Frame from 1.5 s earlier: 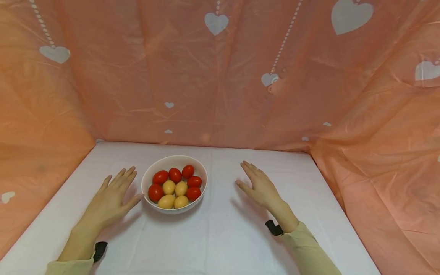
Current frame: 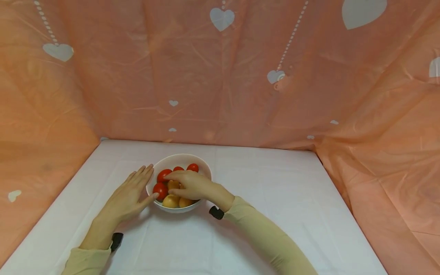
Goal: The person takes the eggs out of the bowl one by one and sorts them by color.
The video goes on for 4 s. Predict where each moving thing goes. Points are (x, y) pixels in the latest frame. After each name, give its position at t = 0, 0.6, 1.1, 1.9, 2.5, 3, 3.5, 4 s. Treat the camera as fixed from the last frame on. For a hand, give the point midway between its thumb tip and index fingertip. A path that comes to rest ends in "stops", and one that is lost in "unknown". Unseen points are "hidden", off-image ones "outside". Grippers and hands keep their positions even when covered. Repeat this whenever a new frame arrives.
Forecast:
red egg: (160, 191) (160, 191) (160, 192) (179, 180) (214, 171) (228, 173) (227, 176) (226, 176)
right hand: (164, 187) (156, 191) (155, 193) (176, 181) (212, 172) (225, 174) (223, 176) (223, 178)

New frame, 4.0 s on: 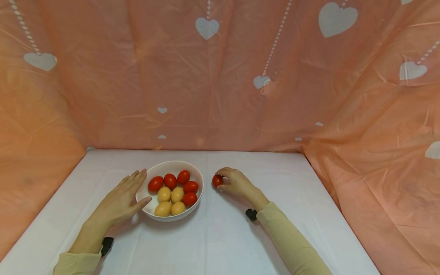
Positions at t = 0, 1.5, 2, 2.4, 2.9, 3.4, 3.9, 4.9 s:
red egg: (217, 181) (208, 180) stops
red egg: (170, 181) (170, 181) (170, 181) (170, 181) (169, 180) (168, 181) (169, 177) (195, 163)
right hand: (214, 182) (200, 169) (179, 172) (169, 178) (165, 181) (164, 183) (164, 179) (191, 164)

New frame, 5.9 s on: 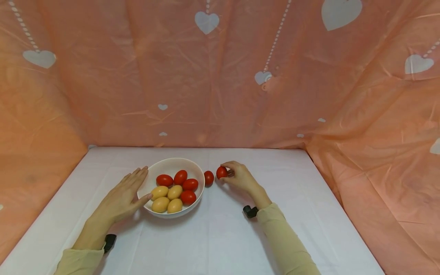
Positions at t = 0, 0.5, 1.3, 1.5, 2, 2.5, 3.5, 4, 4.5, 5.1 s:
right hand: (218, 173) (216, 177) (215, 178) (216, 177) (214, 167) (199, 163) (169, 178) (162, 180) stops

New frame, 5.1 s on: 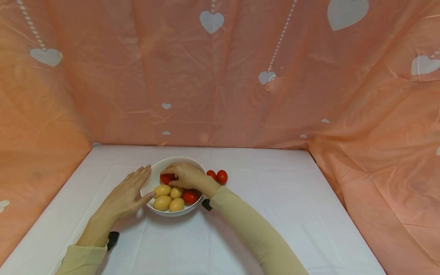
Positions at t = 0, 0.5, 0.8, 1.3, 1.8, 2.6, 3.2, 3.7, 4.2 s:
red egg: (167, 179) (169, 176) (175, 172) (188, 165) (207, 160) (230, 166) (235, 175) stops
right hand: (162, 180) (165, 178) (170, 174) (184, 166) (203, 161) (227, 165) (231, 173) stops

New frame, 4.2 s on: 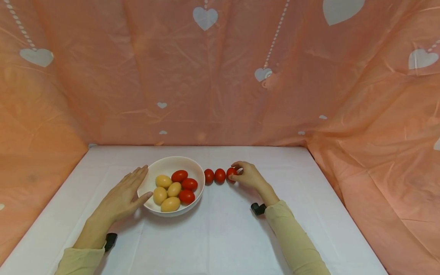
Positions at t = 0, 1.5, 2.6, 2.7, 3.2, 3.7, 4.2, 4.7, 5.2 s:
red egg: (179, 176) (179, 176) (177, 177) (177, 177) (176, 178) (176, 176) (178, 174) (181, 174) (188, 169)
right hand: (228, 172) (193, 167) (171, 178) (171, 179) (170, 180) (168, 178) (170, 175) (174, 174) (181, 169)

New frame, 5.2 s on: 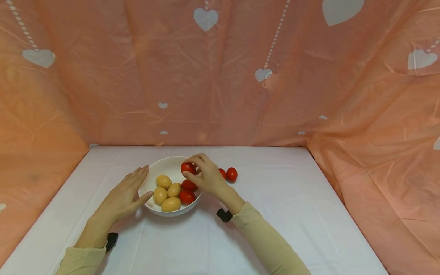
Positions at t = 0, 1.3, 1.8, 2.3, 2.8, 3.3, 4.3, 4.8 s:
red egg: (188, 169) (232, 161) (245, 165) (245, 173) stops
right hand: (182, 169) (228, 159) (241, 161) (241, 168) (240, 170) (240, 170) (221, 164) (200, 169)

